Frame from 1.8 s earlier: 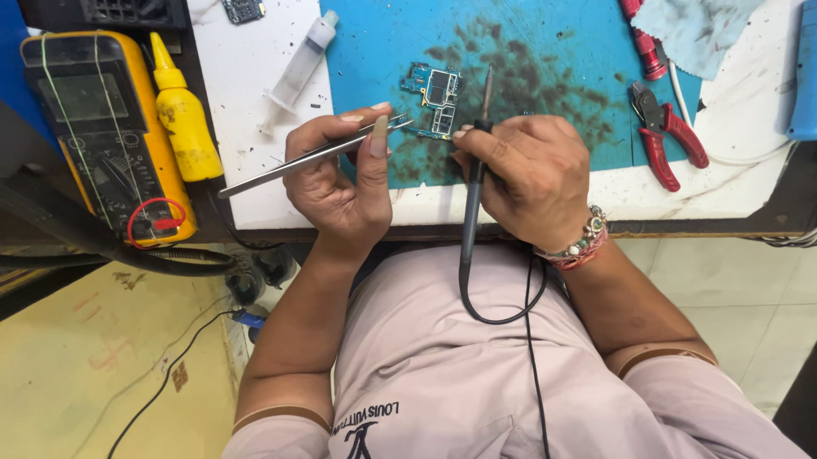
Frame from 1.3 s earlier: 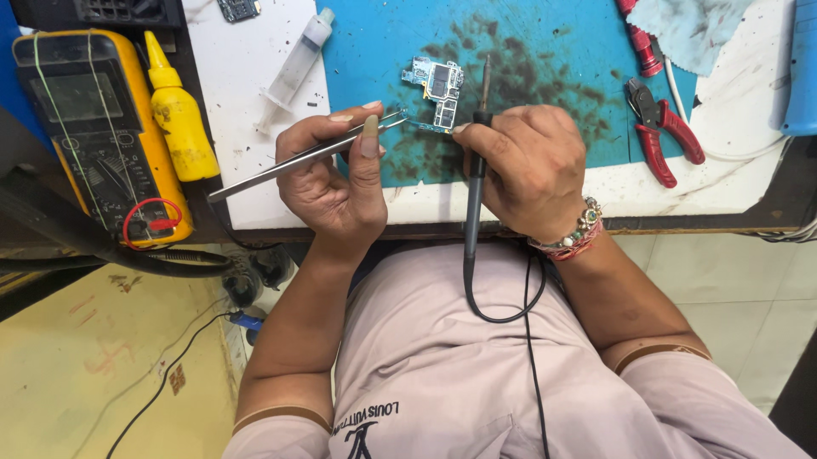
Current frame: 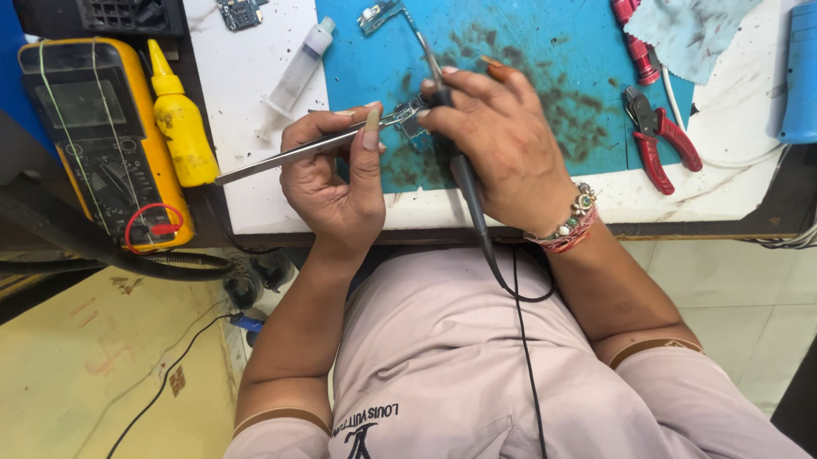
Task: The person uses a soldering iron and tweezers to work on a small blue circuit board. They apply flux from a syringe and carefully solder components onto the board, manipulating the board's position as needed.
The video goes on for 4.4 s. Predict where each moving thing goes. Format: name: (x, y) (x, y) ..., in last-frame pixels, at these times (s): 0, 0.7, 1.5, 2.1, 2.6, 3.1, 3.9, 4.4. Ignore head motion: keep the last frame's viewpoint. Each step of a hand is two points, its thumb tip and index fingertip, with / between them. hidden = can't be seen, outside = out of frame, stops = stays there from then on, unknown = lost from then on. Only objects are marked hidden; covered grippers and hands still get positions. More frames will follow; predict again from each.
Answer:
grey soldering iron: (461, 166) (531, 169) (507, 173) (497, 179) (525, 203) (525, 203) (518, 191) (471, 158)
metal tweezers: (313, 148) (344, 157) (355, 163) stops
left hand: (370, 132)/(345, 117) (393, 141)/(379, 131) stops
right hand: (461, 143)/(430, 113) (481, 130)/(477, 99) (466, 143)/(468, 117) (457, 159)/(470, 127) (459, 164)/(476, 158) (459, 167)/(476, 161) (460, 147)/(467, 133) (443, 135)/(441, 101)

